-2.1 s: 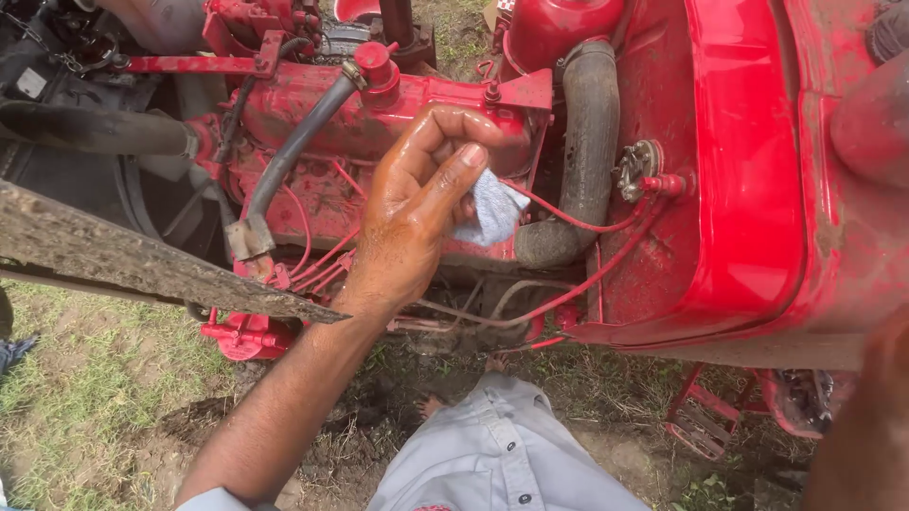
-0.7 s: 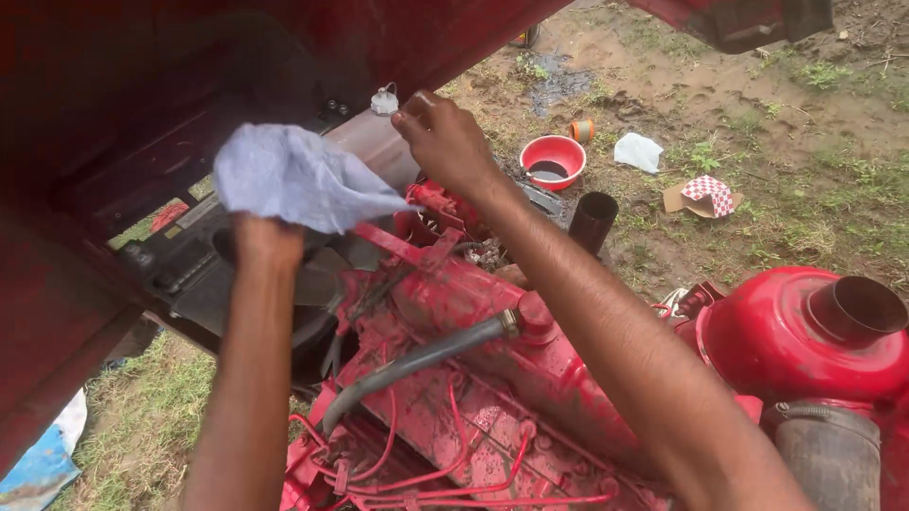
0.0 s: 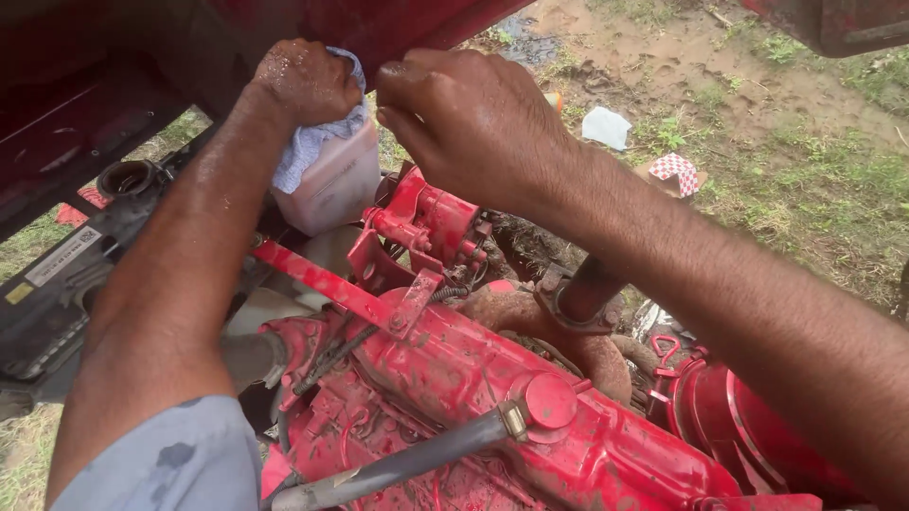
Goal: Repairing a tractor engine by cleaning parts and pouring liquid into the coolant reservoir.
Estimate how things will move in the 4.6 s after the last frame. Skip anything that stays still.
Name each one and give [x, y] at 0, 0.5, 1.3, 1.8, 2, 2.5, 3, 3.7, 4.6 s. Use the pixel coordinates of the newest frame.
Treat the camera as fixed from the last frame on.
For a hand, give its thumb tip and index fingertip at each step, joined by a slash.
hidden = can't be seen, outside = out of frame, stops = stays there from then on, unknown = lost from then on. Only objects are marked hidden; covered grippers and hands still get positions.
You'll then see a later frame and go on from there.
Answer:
light blue cloth rag: [320, 131] [333, 123] [203, 113] [222, 142] [231, 159] [230, 167] [231, 167] [226, 165] [266, 103]
left hand: [353, 84]/[331, 80] [337, 78]/[313, 69] [171, 23]/[167, 35] [213, 76]/[221, 63] [225, 88]/[234, 83] [231, 97]/[234, 96] [237, 97]/[240, 101] [235, 97]/[242, 102] [262, 44]/[259, 29]
right hand: [385, 114]/[399, 100] [416, 117]/[429, 110] [263, 83]/[287, 73] [292, 98]/[277, 82] [275, 74]/[272, 68] [272, 87]/[292, 86] [289, 94]/[265, 83] [401, 101]/[404, 73] [391, 203]/[420, 193]

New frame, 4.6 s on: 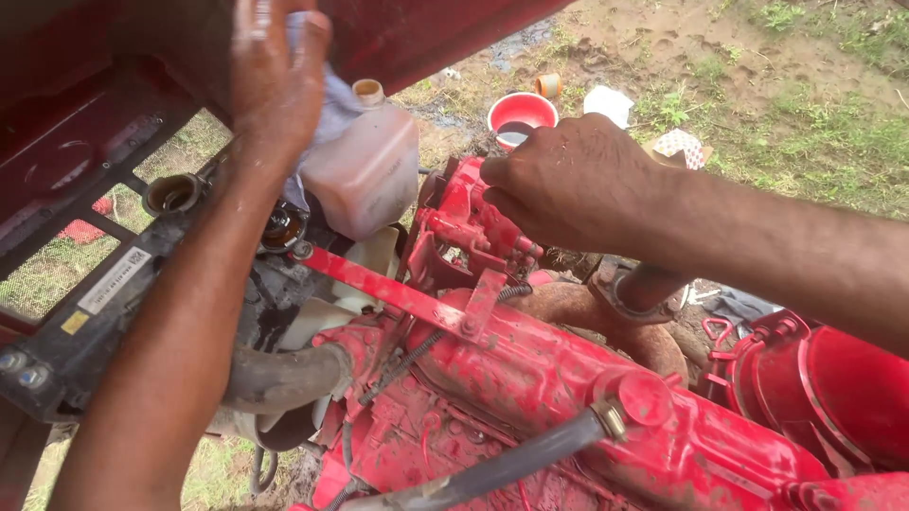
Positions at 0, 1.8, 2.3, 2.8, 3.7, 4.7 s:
light blue cloth rag: [324, 102] hidden outside outside outside outside
right hand: [498, 201]/[525, 186] outside unknown

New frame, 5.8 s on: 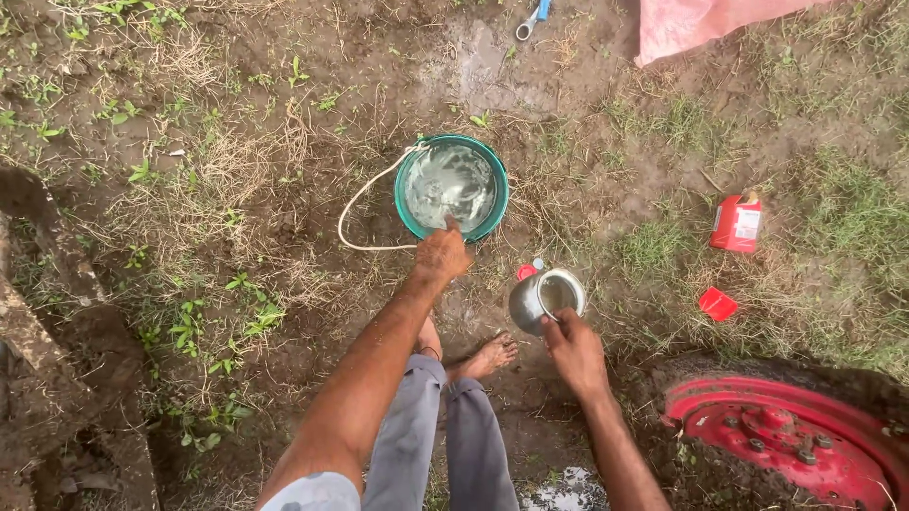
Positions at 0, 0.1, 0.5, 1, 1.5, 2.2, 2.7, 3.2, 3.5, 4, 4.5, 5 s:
light blue cloth rag: hidden hidden hidden hidden [437, 279] [413, 314] outside outside outside hidden hidden hidden
round steel pot: [547, 301] [545, 304] [542, 299] [499, 193] [468, 186] [482, 243] outside outside outside outside outside hidden
left hand: [462, 254]/[442, 215] [461, 255]/[444, 219] [464, 249]/[446, 213] [452, 260]/[435, 231] [450, 256]/[439, 224] [425, 291]/[420, 257] outside outside outside outside outside outside
right hand: [548, 321]/[548, 321] [547, 321]/[548, 321] [541, 319]/[543, 324] [492, 205]/[499, 208] [468, 171]/[474, 184] [480, 277]/[484, 267] outside outside outside outside outside unknown

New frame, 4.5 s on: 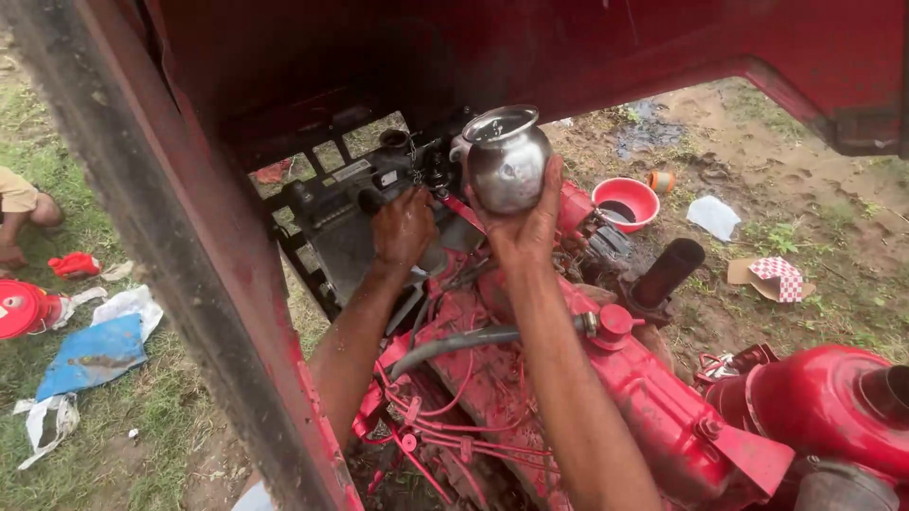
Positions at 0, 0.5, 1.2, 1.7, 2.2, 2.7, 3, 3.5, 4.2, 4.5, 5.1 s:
round steel pot: [506, 160] [460, 107] [458, 69] [451, 45] [439, 35] [412, 44] [399, 61] [412, 101] [367, 413] outside outside
left hand: [424, 203]/[426, 198] [422, 206]/[420, 198] [419, 205]/[417, 198] [416, 201]/[414, 192] [415, 198]/[413, 193] [414, 198]/[413, 195] [416, 203]/[414, 195] [421, 209]/[419, 206] [369, 336]/[377, 307] outside outside
right hand: [562, 163]/[527, 149] [485, 78]/[481, 82] [463, 37]/[487, 52] [443, 19]/[483, 18] [412, 20]/outside [387, 43]/outside [376, 77]/[416, 4] [402, 143]/[401, 63] [486, 321]/[454, 298] outside outside

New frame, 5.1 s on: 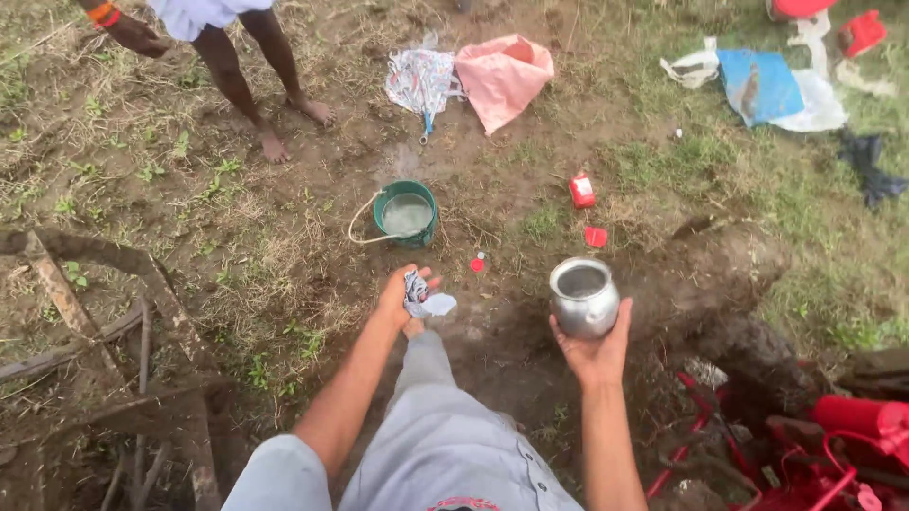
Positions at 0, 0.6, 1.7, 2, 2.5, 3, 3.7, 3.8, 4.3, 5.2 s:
light blue cloth rag: [423, 297] [461, 295] [376, 242] hidden hidden hidden [415, 397] [431, 423] [515, 427] [668, 415]
round steel pot: [584, 297] [500, 260] [385, 228] [386, 239] [378, 231] [375, 256] [476, 417] [495, 443] [591, 488] outside
left hand: [411, 261]/[421, 261] [480, 268]/[473, 247] [385, 226]/[378, 230] [388, 233]/[382, 233] [374, 243]/[370, 236] [356, 263]/[362, 246] [434, 402]/[458, 386] [449, 430]/[475, 416] [536, 441]/[573, 432] [705, 433]/[742, 427]
right hand: [630, 296]/[592, 282] [536, 243]/[506, 250] [412, 245]/[410, 249] [408, 245]/[405, 248] [402, 243]/[403, 246] [407, 255]/[379, 241] [512, 430]/[498, 382] [533, 471]/[517, 415] outside/[620, 498] outside

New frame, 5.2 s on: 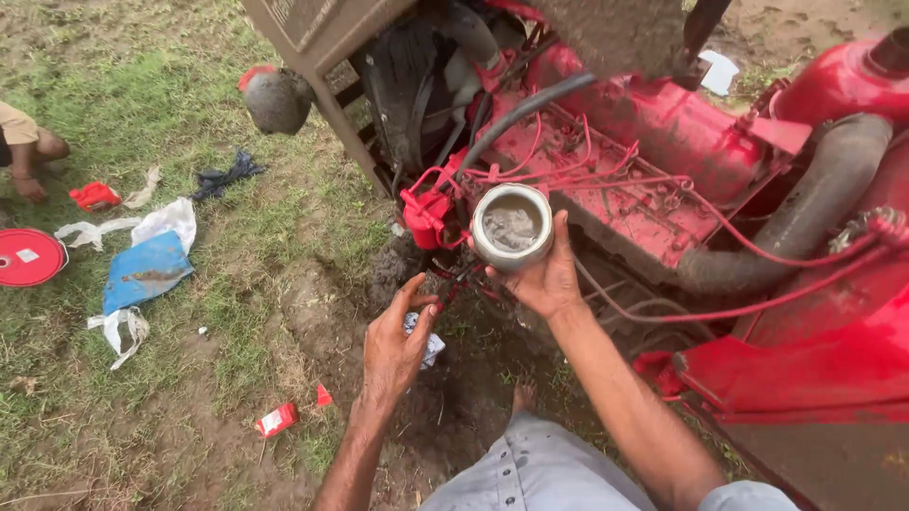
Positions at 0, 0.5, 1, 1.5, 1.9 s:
light blue cloth rag: [425, 339] [439, 206] [449, 112] [456, 42] [451, 51]
round steel pot: [511, 229] [568, 59] outside outside outside
left hand: [434, 302]/[421, 267] [501, 130]/[493, 110] [492, 93]/[464, 46] [466, 95]/[466, 60] [460, 100]/[459, 66]
right hand: [572, 211]/[498, 204] [619, 52]/[570, 48] outside outside outside

